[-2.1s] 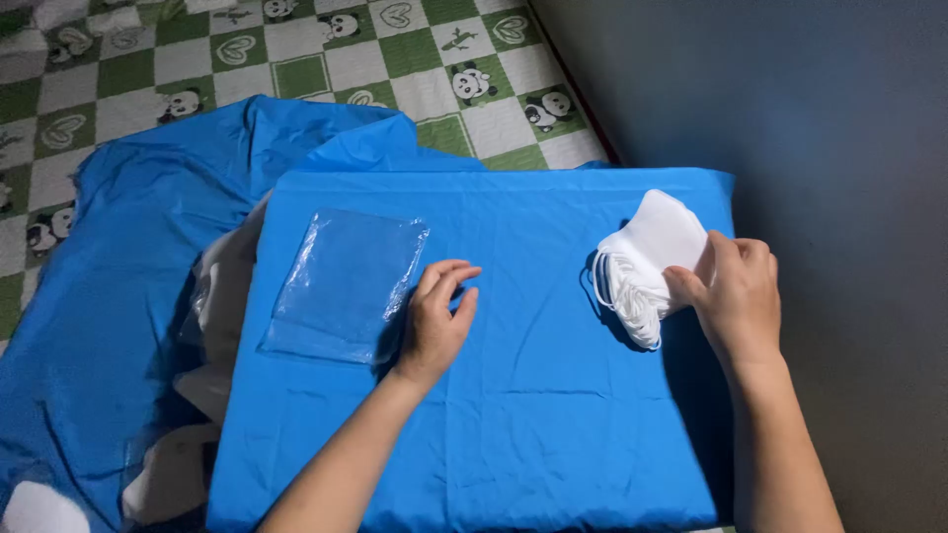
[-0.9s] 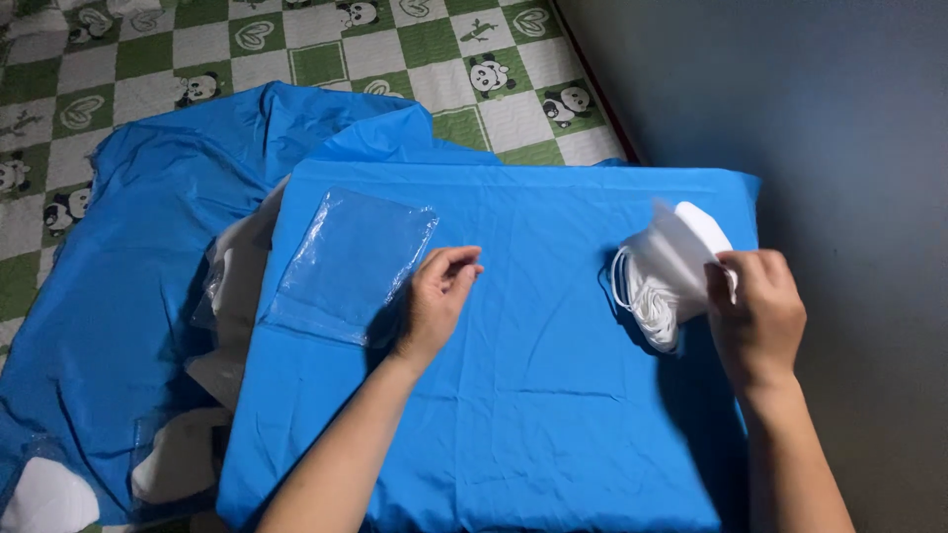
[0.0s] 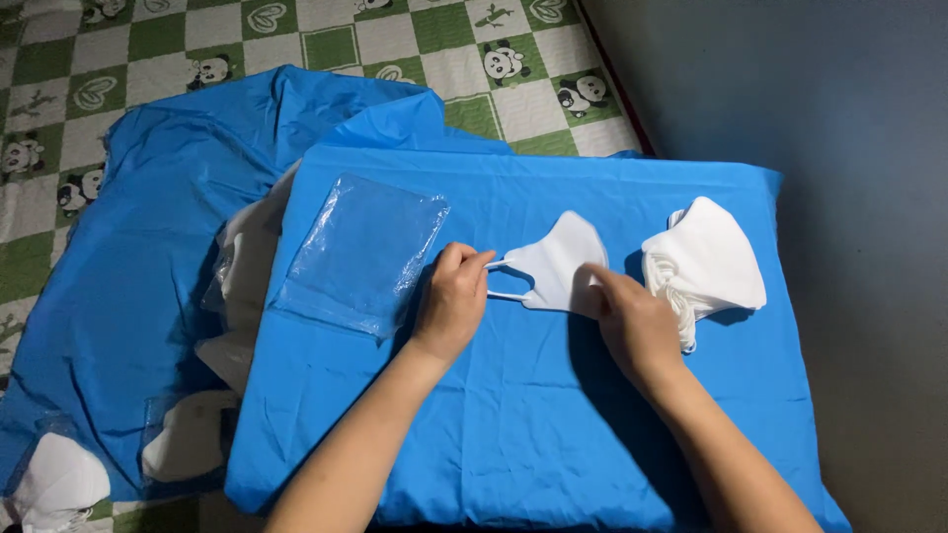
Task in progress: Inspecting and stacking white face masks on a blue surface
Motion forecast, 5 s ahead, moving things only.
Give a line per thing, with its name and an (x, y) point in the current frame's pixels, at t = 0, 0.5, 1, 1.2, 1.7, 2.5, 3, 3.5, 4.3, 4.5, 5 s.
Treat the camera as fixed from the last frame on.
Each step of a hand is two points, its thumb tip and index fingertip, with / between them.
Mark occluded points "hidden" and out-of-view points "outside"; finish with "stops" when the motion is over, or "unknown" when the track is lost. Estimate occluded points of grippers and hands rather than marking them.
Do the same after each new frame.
white face mask: (711, 255) (711, 255) (711, 255) (700, 247) (705, 247) (713, 250) (600, 274) (574, 266) stops
left hand: (481, 269)/(492, 256) (490, 271)/(491, 247) (486, 264)/(489, 246) (486, 265)/(489, 247) (488, 265)/(490, 247) (488, 265)/(491, 243) (523, 314)/(525, 228) (494, 279)/(503, 250) (497, 275)/(494, 251) stops
right hand: (594, 293)/(590, 267) (708, 255)/(717, 231) (721, 279)/(751, 251) (719, 279)/(758, 250) (723, 278)/(753, 246) (759, 254)/(762, 242) (660, 282)/(667, 275) (602, 269)/(599, 250) (710, 264)/(734, 226) (722, 276)/(773, 244) (742, 262)/(750, 263)

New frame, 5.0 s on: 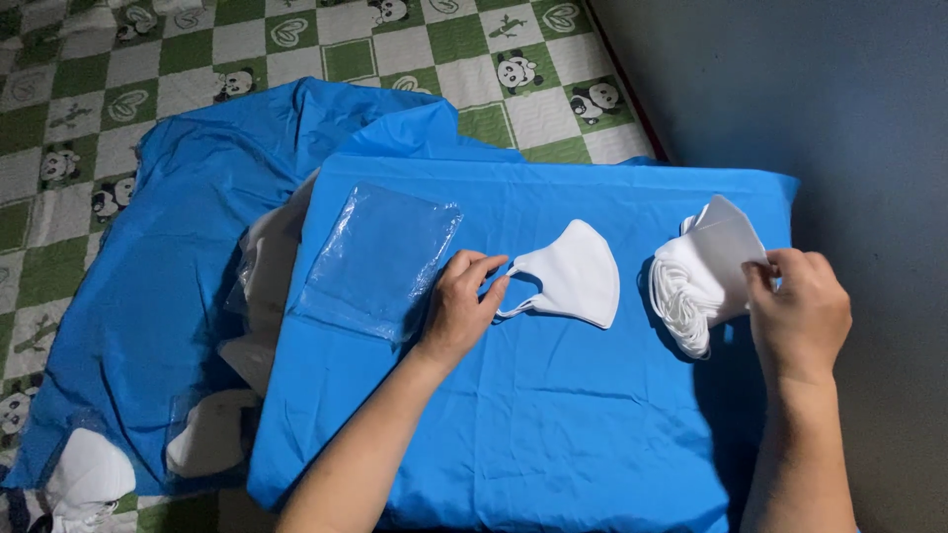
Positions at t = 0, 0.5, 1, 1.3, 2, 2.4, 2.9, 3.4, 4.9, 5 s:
white face mask: (723, 255) (608, 272) (576, 272) (574, 274) (575, 275) (575, 275) (575, 275) (575, 275) hidden hidden
white face mask: hidden (725, 258) (725, 258) (725, 258) (725, 258) (715, 252) (716, 253) (607, 277) (570, 270) (571, 271)
left hand: (503, 276)/(505, 255) (548, 327)/(533, 245) (507, 276)/(511, 247) (506, 282)/(513, 257) (507, 277)/(505, 252) (506, 276)/(504, 252) (504, 276)/(504, 252) (548, 327)/(526, 235) (518, 292)/(514, 266) (514, 291)/(512, 266)
right hand: (756, 267)/(764, 268) (651, 294)/(652, 264) (614, 290)/(620, 245) (614, 290)/(607, 261) (737, 267)/(766, 230) (728, 280)/(764, 257) (738, 274)/(764, 255) (658, 290)/(659, 272) (610, 289)/(603, 270) (610, 292)/(603, 270)

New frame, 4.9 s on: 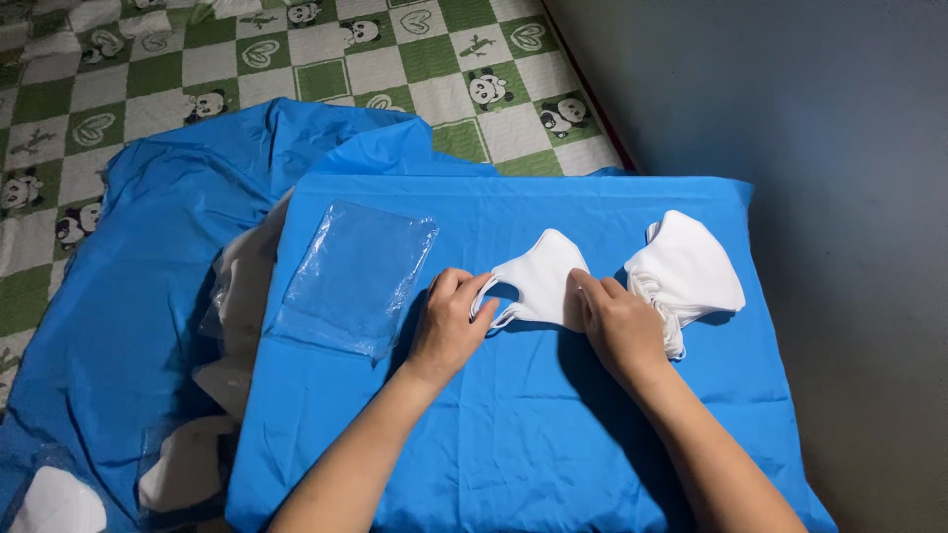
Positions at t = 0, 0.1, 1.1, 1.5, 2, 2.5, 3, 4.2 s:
white face mask: (692, 265) (692, 265) (682, 259) (682, 258) (681, 258) (671, 242) (556, 269) (544, 279)
left hand: (495, 302)/(490, 277) (491, 301)/(489, 277) (488, 295)/(484, 271) (488, 295)/(484, 270) (488, 294)/(483, 268) (495, 291)/(483, 258) (485, 288)/(478, 250) (498, 299)/(486, 274)
right hand: (584, 295)/(576, 277) (584, 298)/(577, 278) (694, 284)/(720, 272) (692, 283)/(730, 254) (693, 284)/(723, 253) (720, 259)/(721, 254) (601, 284)/(607, 246) (586, 298)/(574, 283)

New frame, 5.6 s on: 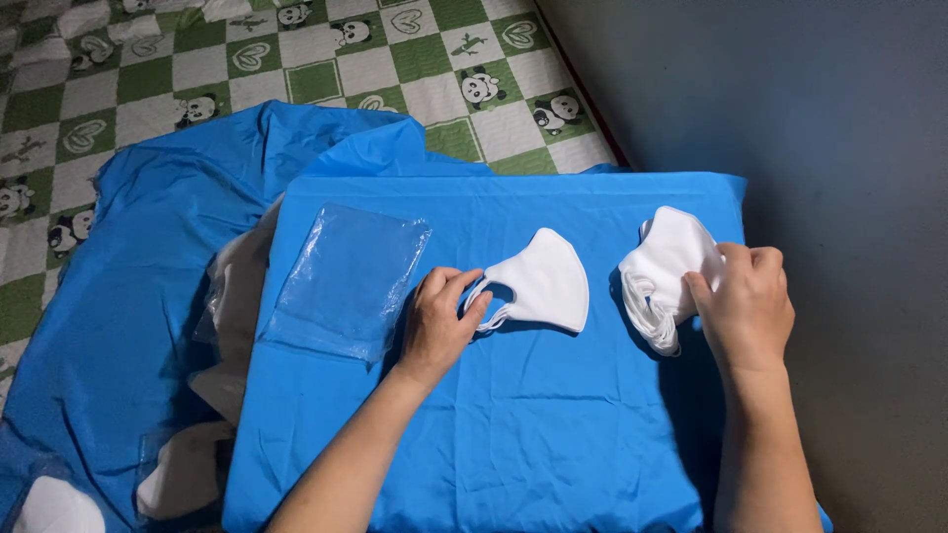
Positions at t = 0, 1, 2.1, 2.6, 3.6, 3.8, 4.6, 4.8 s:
white face mask: (677, 255) (546, 275) (547, 279) (547, 279) (547, 279) (547, 279) (547, 279) hidden
white face mask: hidden (678, 254) (678, 254) (677, 254) (677, 254) (677, 253) (559, 293) (558, 271)
left hand: (487, 294)/(478, 269) (481, 291)/(484, 264) (480, 280)/(475, 264) (473, 281)/(474, 264) (473, 281)/(472, 262) (472, 280)/(472, 260) (520, 343)/(500, 262) (493, 300)/(484, 256)
right hand: (691, 283)/(721, 255) (585, 291)/(586, 251) (677, 266)/(694, 235) (686, 284)/(724, 251) (690, 283)/(721, 236) (694, 285)/(717, 240) (612, 303)/(610, 284) (600, 287)/(605, 256)

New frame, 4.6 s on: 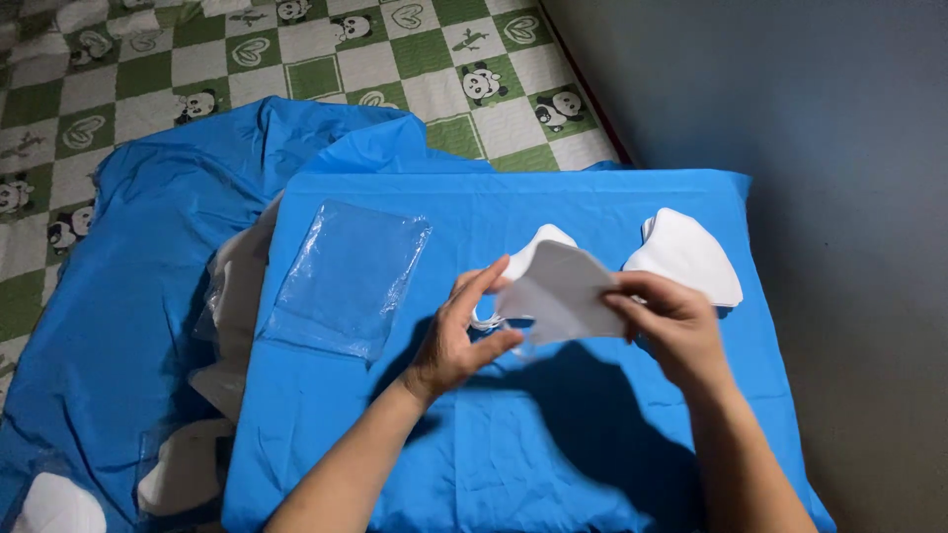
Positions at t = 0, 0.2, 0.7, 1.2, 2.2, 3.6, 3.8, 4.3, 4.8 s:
white face mask: (560, 293) (559, 270) (554, 265) (544, 268) (545, 277) stops
left hand: (521, 343)/(501, 261) (494, 299)/(485, 254) (472, 278)/(470, 251) (454, 274)/(457, 242) (484, 297)/(483, 268) (484, 288)/(480, 265) stops
right hand: (614, 302)/(611, 283) (601, 286)/(607, 255) (599, 284)/(600, 248) (585, 289)/(590, 254) (587, 294)/(582, 267) (695, 278)/(719, 263) (695, 278)/(716, 273) (693, 280)/(726, 241) (709, 269)/(722, 264)

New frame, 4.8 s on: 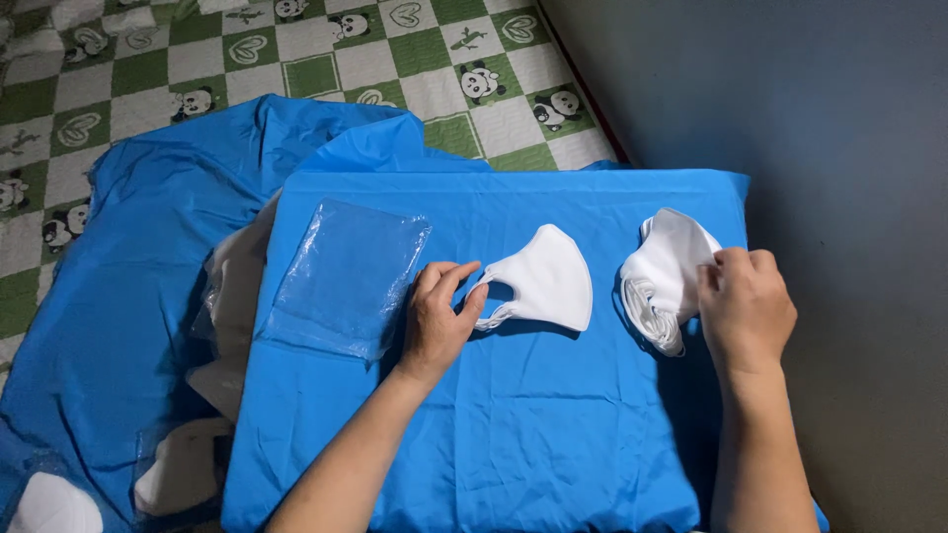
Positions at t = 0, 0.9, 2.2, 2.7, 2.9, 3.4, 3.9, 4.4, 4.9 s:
white face mask: (675, 258) (552, 268) (549, 277) (549, 277) (549, 277) (549, 277) hidden hidden hidden
white face mask: hidden (685, 259) (685, 259) (679, 257) (679, 256) (676, 250) (560, 264) (548, 275) (552, 276)
right hand: (708, 269)/(720, 263) (595, 281)/(605, 241) (699, 274)/(737, 243) (698, 276)/(730, 255) (697, 274)/(728, 252) (724, 254)/(727, 249) (605, 278)/(616, 238) (588, 293)/(575, 270) (655, 267)/(665, 232)

